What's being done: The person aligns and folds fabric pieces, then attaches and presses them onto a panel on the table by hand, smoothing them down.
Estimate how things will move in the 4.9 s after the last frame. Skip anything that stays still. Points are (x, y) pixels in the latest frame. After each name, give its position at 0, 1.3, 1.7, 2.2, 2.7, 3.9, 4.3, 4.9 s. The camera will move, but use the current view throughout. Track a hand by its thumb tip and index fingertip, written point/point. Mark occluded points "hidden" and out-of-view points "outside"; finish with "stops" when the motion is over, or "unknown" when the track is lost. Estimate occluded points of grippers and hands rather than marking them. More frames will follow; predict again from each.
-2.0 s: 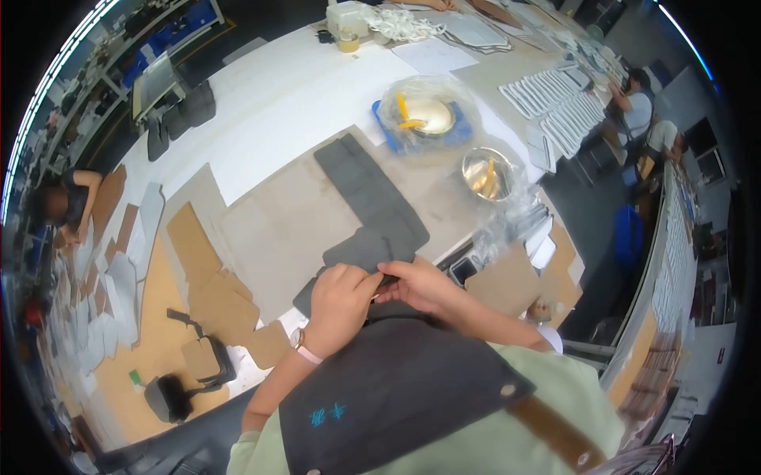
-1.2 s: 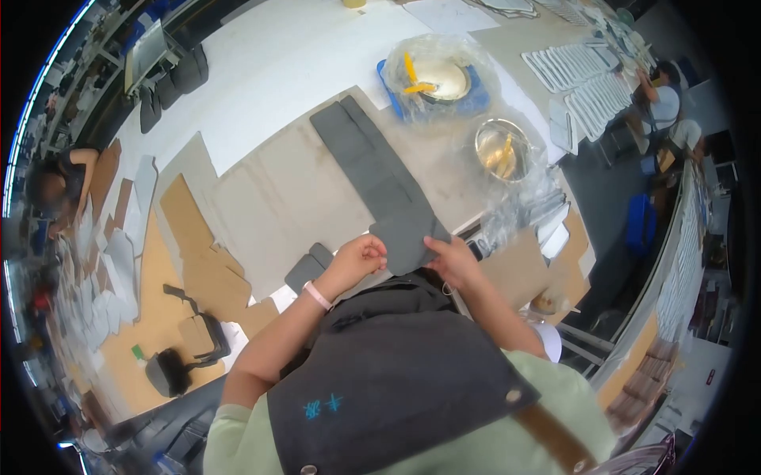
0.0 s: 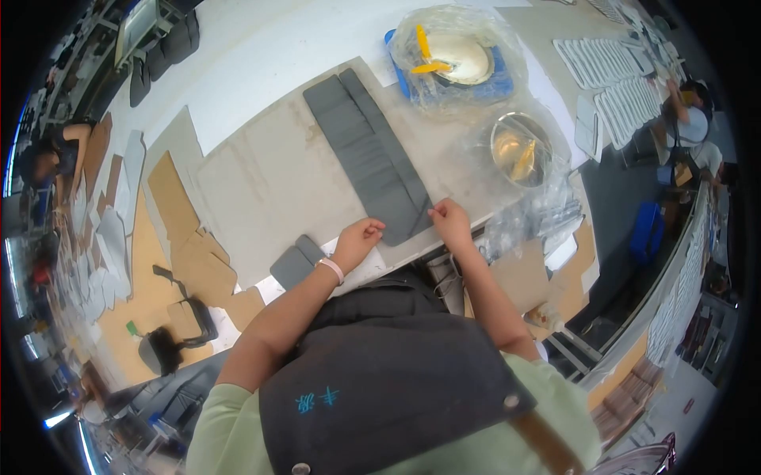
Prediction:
left hand: (379, 236)/(381, 228) (352, 216)/(355, 191) (358, 218)/(359, 191) (325, 254)/(319, 231) (282, 249)/(259, 230) (277, 203)/(259, 185) unknown
right hand: (430, 212)/(437, 213) (414, 211)/(413, 190) (399, 222)/(392, 198) (405, 216)/(404, 196) (407, 191)/(403, 176) (393, 159)/(390, 158) (392, 158)/(390, 158) (383, 155)/(386, 149)

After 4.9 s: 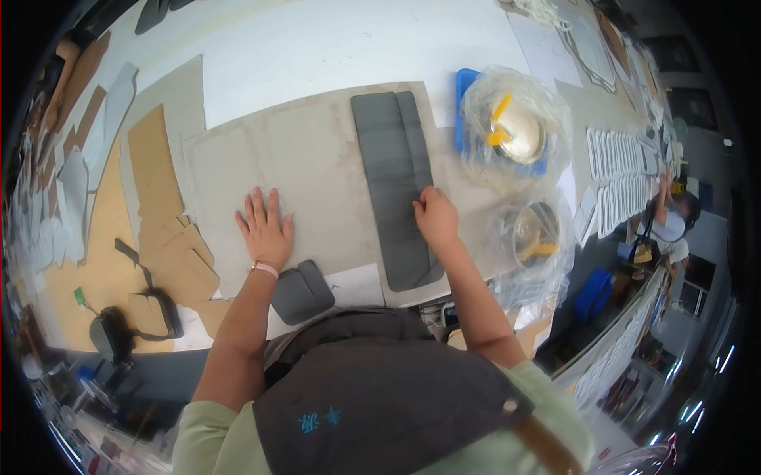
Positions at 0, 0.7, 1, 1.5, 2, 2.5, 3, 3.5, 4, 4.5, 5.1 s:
small gray slit fabric piece: (303, 292) (303, 292) (303, 292) (303, 292) (303, 292) (303, 292) (303, 292) (303, 292) (303, 292) (291, 301) (288, 298)
right hand: (418, 203)/(424, 198) (414, 193)/(416, 177) (410, 173)/(410, 164) (403, 165)/(407, 157) (403, 163)/(405, 142) (402, 164)/(402, 130) (398, 133)/(400, 132) (396, 130)/(399, 130) (342, 212)/(342, 208) (323, 289)/(332, 288) (323, 294)/(338, 300)

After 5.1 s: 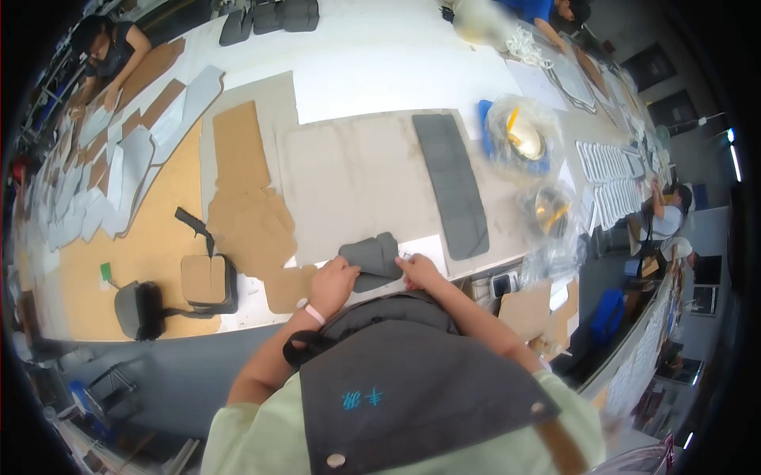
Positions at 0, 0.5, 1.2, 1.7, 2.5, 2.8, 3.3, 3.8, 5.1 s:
small gray slit fabric piece: (370, 255) (385, 230) (379, 136) (379, 134) (380, 134) (381, 135) (381, 135) (381, 135) hidden
small gray slit fabric piece: hidden (369, 269) (369, 269) (369, 269) (369, 269) (369, 269) (373, 237) (375, 235) (381, 144)
left hand: (356, 276)/(356, 273) (376, 236)/(379, 232) (363, 146)/(363, 145) (364, 145)/(364, 145) (364, 146)/(363, 145) (363, 210)/(353, 196) (356, 243)/(347, 213) (354, 233)/(349, 233) (363, 145)/(360, 139)
right hand: (397, 258)/(407, 269) (413, 236)/(413, 235) (401, 145)/(397, 144) (400, 147)/(397, 142) (399, 147)/(396, 144) (395, 219)/(403, 214) (398, 227)/(404, 227) (394, 229)/(403, 233) (404, 144)/(407, 137)

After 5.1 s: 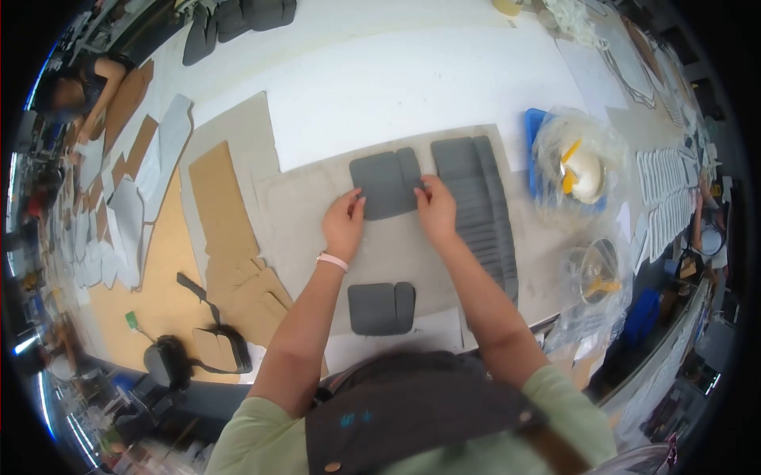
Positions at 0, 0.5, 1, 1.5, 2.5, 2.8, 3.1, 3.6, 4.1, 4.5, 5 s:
small gray slit fabric piece: (382, 309) (382, 309) (382, 309) (382, 309) (389, 308) (390, 301) (389, 228) (389, 195) stops
left hand: (361, 200)/(358, 191) (358, 199)/(357, 191) (360, 197)/(359, 191) (354, 278)/(333, 252) (373, 319)/(357, 306) (370, 307)/(365, 301) (359, 239)/(358, 227) (363, 213)/(361, 204) (366, 214)/(362, 202) (366, 214)/(362, 204) (359, 303)/(358, 291)
right hand: (418, 192)/(423, 180) (416, 191)/(420, 181) (416, 189)/(419, 180) (408, 292)/(423, 279) (409, 318)/(414, 320) (416, 300)/(407, 302) (421, 239)/(432, 247) (418, 198)/(426, 203) (420, 192)/(428, 199) (419, 193)/(429, 197) (412, 318)/(428, 306)

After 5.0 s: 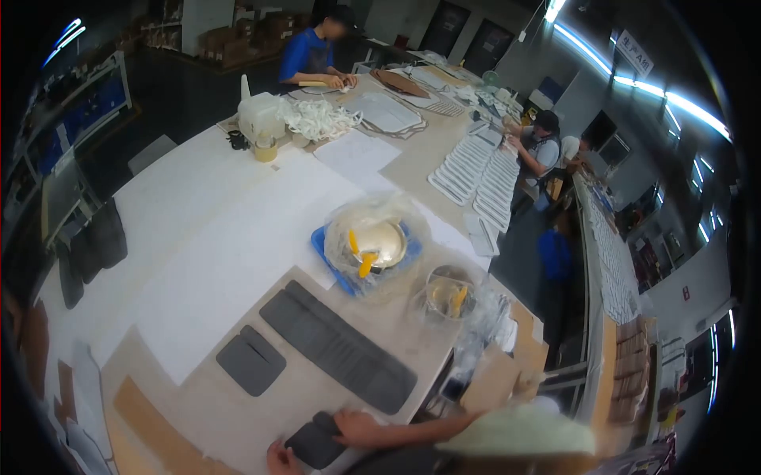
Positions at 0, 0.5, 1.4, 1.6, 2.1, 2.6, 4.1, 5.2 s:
small gray slit fabric piece: (316, 441) (310, 440) (292, 429) (276, 410) (256, 368) (257, 370) (258, 369) hidden
small gray slit fabric piece: hidden hidden hidden hidden (316, 418) (316, 418) (314, 422) (261, 375)
left hand: (287, 450)/(281, 443) (301, 461)/(303, 461) (295, 451)/(288, 441) (268, 433)/(267, 424) (246, 388)/(244, 381) (251, 392)/(247, 384) (318, 440)/(299, 429) (265, 400)/(260, 394)
right hand: (335, 437)/(341, 422) (318, 448)/(334, 444) (312, 419)/(319, 428) (301, 403)/(294, 402) (280, 364)/(282, 353) (284, 364)/(284, 356) (339, 413)/(345, 407) (288, 365)/(295, 364)

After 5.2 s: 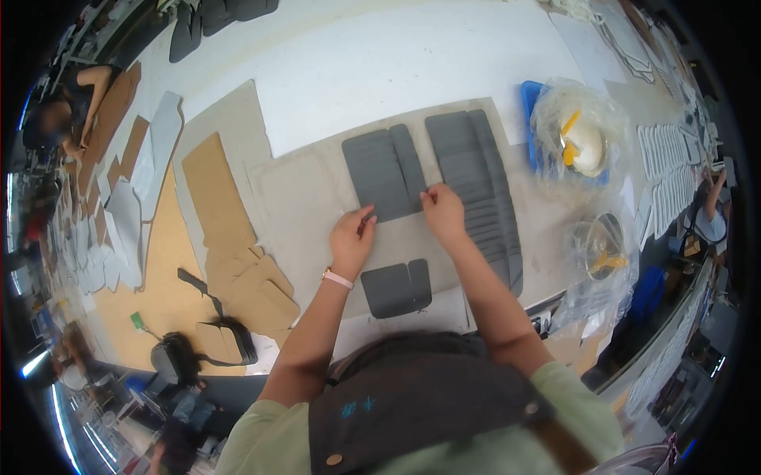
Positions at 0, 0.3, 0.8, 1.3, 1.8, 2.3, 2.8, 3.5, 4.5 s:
small gray slit fabric piece: (396, 289) (396, 289) (396, 289) (398, 291) (392, 296) (396, 251) (394, 202) stops
left hand: (373, 219)/(372, 208) (373, 219)/(373, 211) (373, 218)/(374, 212) (367, 275)/(352, 251) (371, 300)/(359, 276) (372, 266)/(374, 255) (369, 212)/(367, 204) (368, 221)/(368, 212) (304, 299)/(296, 285)
right hand: (423, 193)/(430, 197) (424, 193)/(431, 199) (422, 194)/(431, 198) (425, 262)/(442, 249) (421, 303)/(431, 301) (437, 255)/(440, 248) (426, 208)/(433, 196) (426, 207)/(433, 195) (419, 256)/(427, 234)

